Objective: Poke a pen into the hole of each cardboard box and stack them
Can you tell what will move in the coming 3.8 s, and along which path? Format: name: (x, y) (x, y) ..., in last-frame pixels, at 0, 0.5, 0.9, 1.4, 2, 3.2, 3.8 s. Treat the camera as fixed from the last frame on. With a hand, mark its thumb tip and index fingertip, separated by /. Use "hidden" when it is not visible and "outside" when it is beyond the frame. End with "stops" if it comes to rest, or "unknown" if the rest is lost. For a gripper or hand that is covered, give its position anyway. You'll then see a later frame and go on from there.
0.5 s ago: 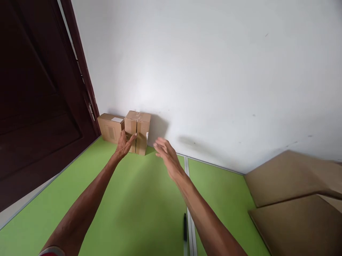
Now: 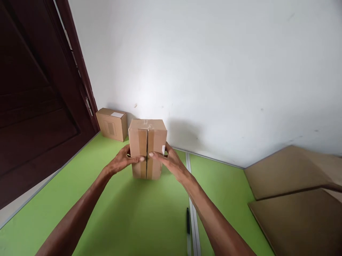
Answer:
long taped cardboard box with white label: (148, 148) hidden hidden hidden outside hidden hidden

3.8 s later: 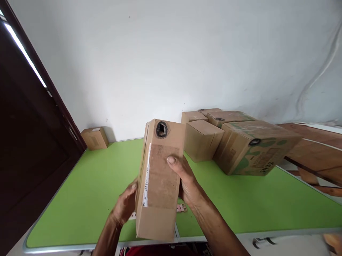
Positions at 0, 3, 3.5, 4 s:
long taped cardboard box with white label: (160, 178) (164, 215) (162, 216) (138, 189)
left hand: (134, 179)/(147, 178) (165, 187)/(142, 158) (166, 194)/(139, 158) (136, 173)/(129, 157)
right hand: (165, 155)/(160, 140) (165, 174)/(168, 163) (162, 171)/(168, 172) (169, 155)/(166, 151)

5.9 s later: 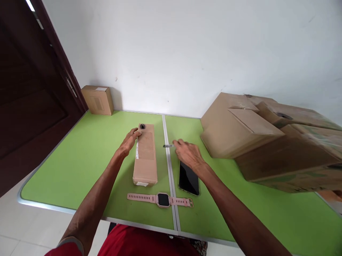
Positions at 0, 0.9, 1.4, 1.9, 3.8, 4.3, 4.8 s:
long taped cardboard box with white label: (145, 155) (152, 160) (158, 160) hidden (160, 161) (159, 161) (158, 160)
black and clear pen: (169, 146) (156, 129) (161, 128) (171, 119) (173, 151) (173, 148) (173, 148)
black smartphone: (189, 178) (189, 178) (189, 178) (189, 178) (189, 178) (187, 169) (200, 175)
left hand: (141, 130)/(139, 128) (144, 127)/(145, 130) (145, 127)/(145, 132) unknown
right hand: (173, 144)/(172, 146) (145, 126)/(146, 123) (152, 119)/(151, 119) (153, 119)/(152, 126) (180, 145)/(171, 139) (179, 171)/(193, 171) (193, 172)/(199, 172)

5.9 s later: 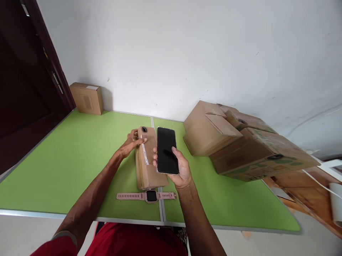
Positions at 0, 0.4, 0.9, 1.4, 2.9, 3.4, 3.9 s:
long taped cardboard box with white label: (147, 154) (147, 153) (147, 154) (148, 154) (150, 154) (151, 157) (156, 150)
black smartphone: (167, 150) (168, 141) (166, 143) (171, 146) (180, 173) stops
right hand: (169, 146)/(159, 146) (182, 130)/(153, 137) (179, 129)/(148, 137) (184, 134)/(156, 142) (183, 168)/(184, 176) (185, 166)/(188, 172) (149, 166)/(159, 145)

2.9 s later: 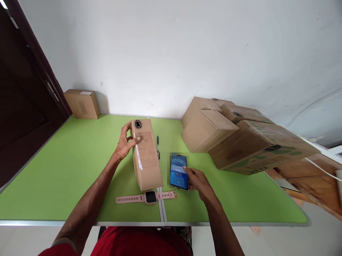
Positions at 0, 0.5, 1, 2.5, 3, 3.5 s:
long taped cardboard box with white label: (146, 154) (146, 157) (149, 151) (162, 175) outside (288, 177)
left hand: (140, 137)/(134, 121) (141, 140)/(133, 122) (156, 143)/(137, 113) (159, 145)/(162, 147) (153, 141)/(156, 140) (216, 165)/(199, 139)
right hand: (181, 165)/(183, 174) (183, 164)/(187, 169) (143, 167)/(153, 145) (190, 168)/(191, 152) outside (253, 192)/(260, 189)

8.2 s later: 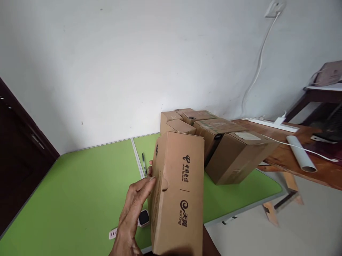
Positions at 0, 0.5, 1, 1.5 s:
small flat cardboard box with printed logos: (177, 192) (156, 172) (138, 155) (129, 156)
left hand: (177, 243)/(152, 178) (175, 232)/(137, 169) (159, 202)/(108, 164) (104, 163)/(106, 161)

